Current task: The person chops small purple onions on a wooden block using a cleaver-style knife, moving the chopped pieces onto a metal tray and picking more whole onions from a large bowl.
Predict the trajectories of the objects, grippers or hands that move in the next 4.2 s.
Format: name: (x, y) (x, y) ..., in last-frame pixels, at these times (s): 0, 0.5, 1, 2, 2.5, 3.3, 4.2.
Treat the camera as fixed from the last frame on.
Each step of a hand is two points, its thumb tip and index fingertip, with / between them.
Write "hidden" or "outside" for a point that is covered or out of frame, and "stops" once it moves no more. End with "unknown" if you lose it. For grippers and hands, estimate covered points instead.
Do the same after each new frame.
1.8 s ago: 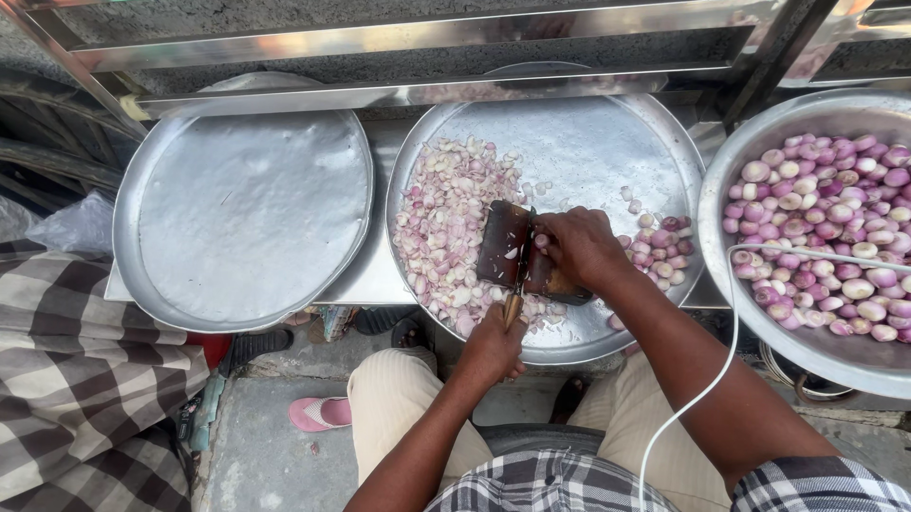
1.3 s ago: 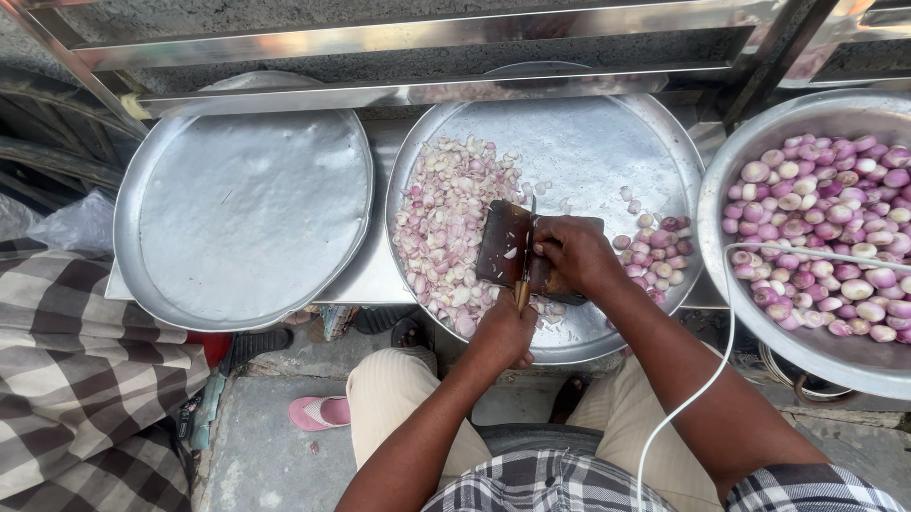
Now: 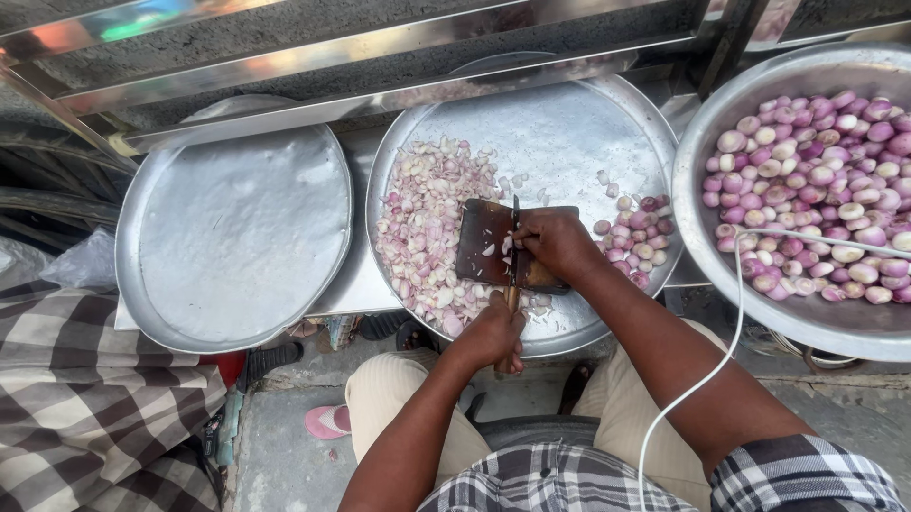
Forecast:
wooden-handled knife: (512, 279) (514, 279) (505, 279) (510, 280) (512, 280) (517, 282) (466, 267)
left hand: (523, 312)/(506, 312) (526, 313)/(515, 314) (514, 320)/(500, 317) (516, 321)/(498, 314) (522, 318)/(504, 312) (527, 320)/(514, 314) (477, 313)/(459, 312)
right hand: (524, 244)/(519, 237) (522, 242)/(516, 236) (522, 251)/(516, 241) (525, 254)/(519, 246) (525, 253)/(520, 248) (525, 252)/(519, 245) (621, 227)/(614, 216)

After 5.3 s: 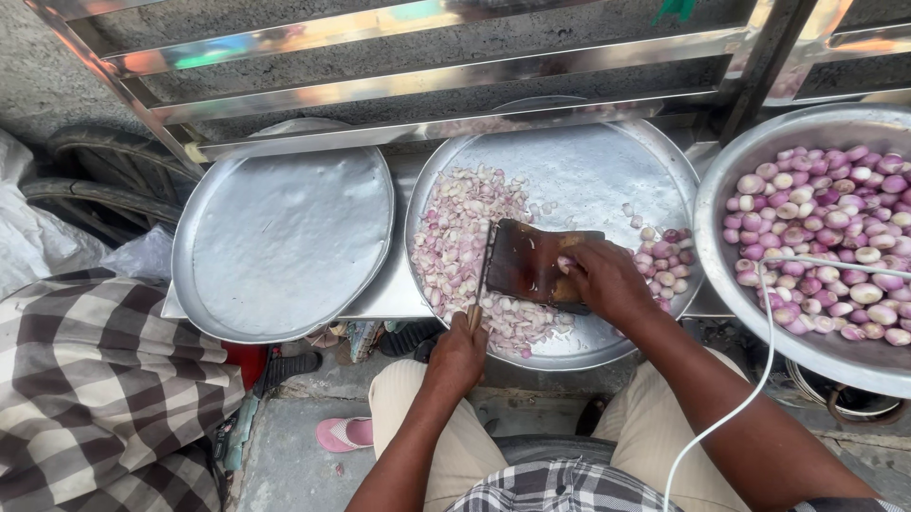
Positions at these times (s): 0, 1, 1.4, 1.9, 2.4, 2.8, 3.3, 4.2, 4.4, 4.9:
wooden-handled knife: (480, 290) (529, 289) (530, 283) (532, 294) (533, 294) (531, 293) (538, 304) (527, 294) stops
small purple onion: (565, 263) (542, 262) (542, 266) (540, 265) (539, 264) (538, 265) stops
left hand: (480, 326)/(469, 332) (535, 324)/(525, 324) (540, 319)/(528, 317) (537, 332)/(520, 329) (541, 333)/(522, 330) (538, 329)/(525, 326) (547, 333)/(539, 330) (531, 333)/(516, 331) (534, 328)/(517, 320) (534, 339)/(519, 336)
right hand: (571, 269)/(570, 252) (540, 263)/(543, 256) (543, 266)/(539, 256) (543, 266)/(542, 261) stops

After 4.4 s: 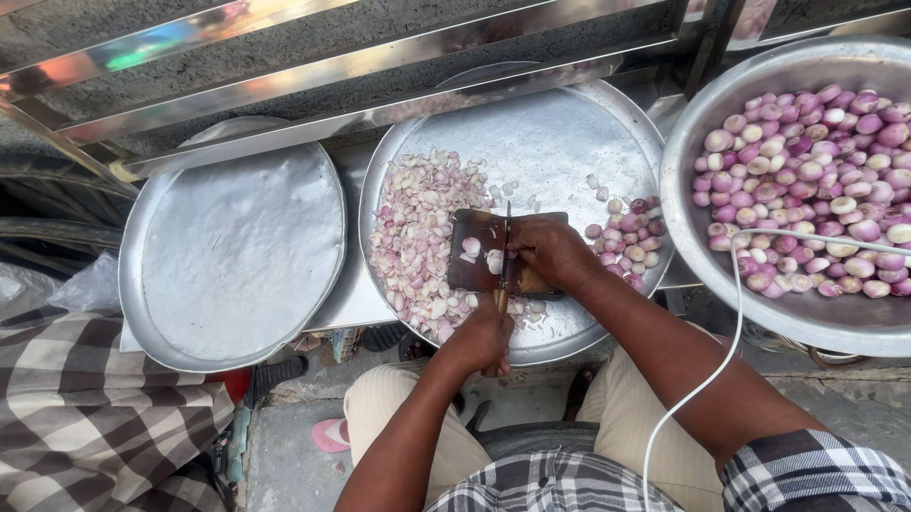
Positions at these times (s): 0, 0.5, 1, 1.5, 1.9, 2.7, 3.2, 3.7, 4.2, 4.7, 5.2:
wooden-handled knife: (504, 279) (505, 285) (508, 281) (507, 283) (493, 274) (507, 278) (463, 276) (464, 266) (480, 277) (468, 284) (477, 278)
small purple onion: hidden hidden hidden hidden hidden hidden hidden hidden (617, 203) (560, 219) (514, 243)
left hand: (511, 315)/(494, 308) (513, 326)/(497, 324) (519, 320)/(504, 316) (520, 315)/(510, 309) (504, 312)/(491, 308) (519, 318)/(504, 315) (458, 309)/(443, 305) (465, 305)/(446, 302) (476, 315)/(461, 315) (469, 322)/(456, 326) (487, 313)/(481, 317)
right hand: (518, 253)/(511, 246) (520, 253)/(515, 248) (521, 252)/(514, 246) (522, 249)/(515, 242) (523, 250)/(507, 246) (524, 239)/(517, 231) (554, 222)/(541, 204) (608, 207)/(599, 194) (630, 221)/(624, 219) (563, 223)/(565, 212) (520, 246)/(521, 236)

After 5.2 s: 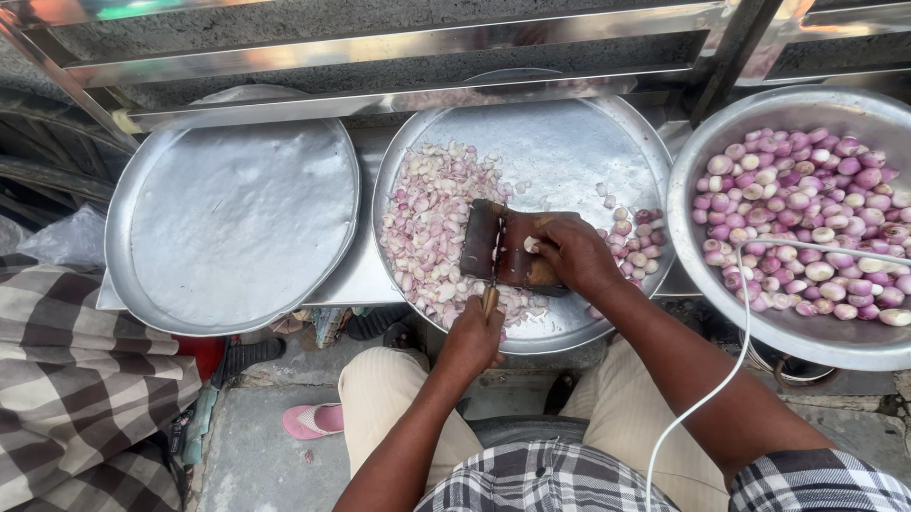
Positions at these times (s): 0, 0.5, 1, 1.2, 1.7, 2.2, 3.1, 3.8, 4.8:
wooden-handled knife: (494, 274) (507, 262) (512, 281) (515, 274) (520, 281) (522, 283) (518, 293) (514, 282) (516, 290)
left hand: (501, 309)/(492, 314) (515, 296)/(504, 299) (513, 317)/(493, 306) (519, 312)/(503, 304) (525, 317)/(509, 314) (529, 321)/(512, 315) (527, 324)/(518, 320) (519, 319)/(501, 311) (528, 319)/(514, 313)

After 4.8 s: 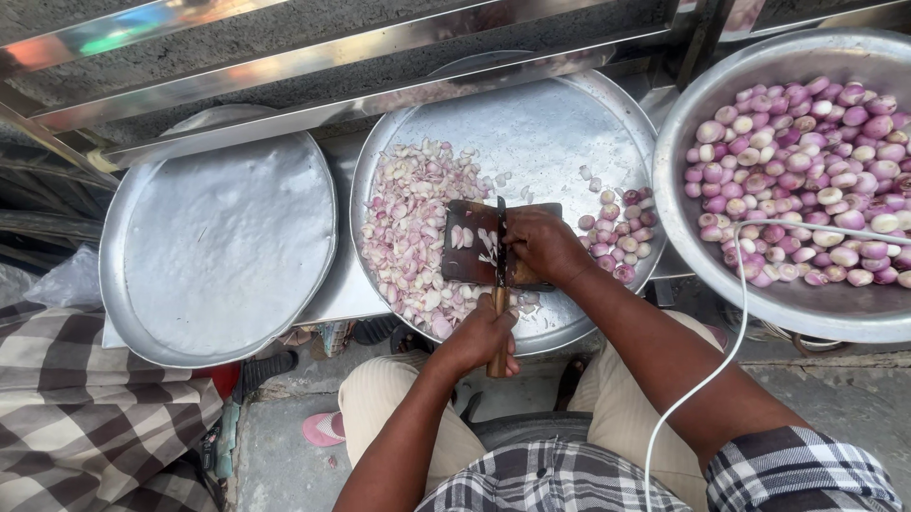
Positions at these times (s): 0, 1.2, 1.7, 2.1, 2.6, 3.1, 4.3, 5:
wooden-handled knife: (500, 282) (463, 272) (441, 291) (473, 294) (491, 271) (491, 255) (502, 273) (504, 279)
small purple onion: hidden hidden (579, 206) (519, 238) (499, 241) (501, 247) (504, 237) (508, 247)
left hand: (514, 310)/(501, 304) (472, 317)/(458, 315) (453, 336)/(439, 332) (484, 331)/(471, 330) (501, 308)/(490, 304) (508, 289)/(494, 292) (513, 310)/(498, 305) (515, 313)/(504, 308)
right hand: (513, 243)/(507, 237) (585, 238)/(573, 221) (576, 216)/(577, 195) (518, 242)/(516, 227) (503, 244)/(505, 229) (503, 246)/(499, 235) (512, 242)/(511, 237) (511, 242)/(510, 237)

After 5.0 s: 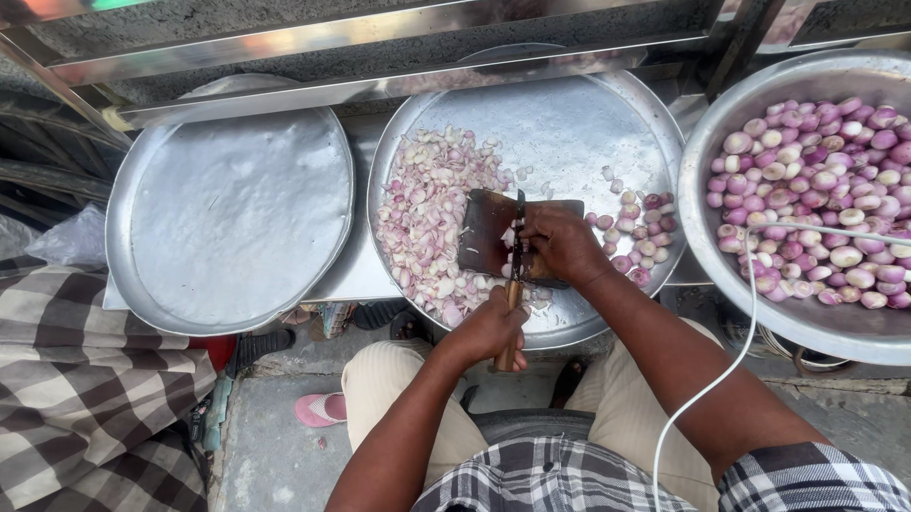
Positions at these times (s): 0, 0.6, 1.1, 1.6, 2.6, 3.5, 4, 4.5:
wooden-handled knife: (515, 274) (504, 270) (508, 268) (513, 272) (508, 266) (510, 281) (452, 251) (465, 271)
left hand: (525, 310)/(512, 304) (509, 308)/(494, 304) (512, 310)/(490, 290) (520, 311)/(498, 298) (520, 300)/(507, 289) (511, 319)/(495, 315) (446, 287)/(430, 280) (467, 311)/(452, 307)
right hand: (526, 238)/(526, 233) (528, 243)/(519, 234) (524, 243)/(522, 243) (525, 245)/(522, 240) (529, 244)/(524, 239) (576, 216)/(567, 191) (639, 286)/(640, 278) (623, 270)/(615, 252)

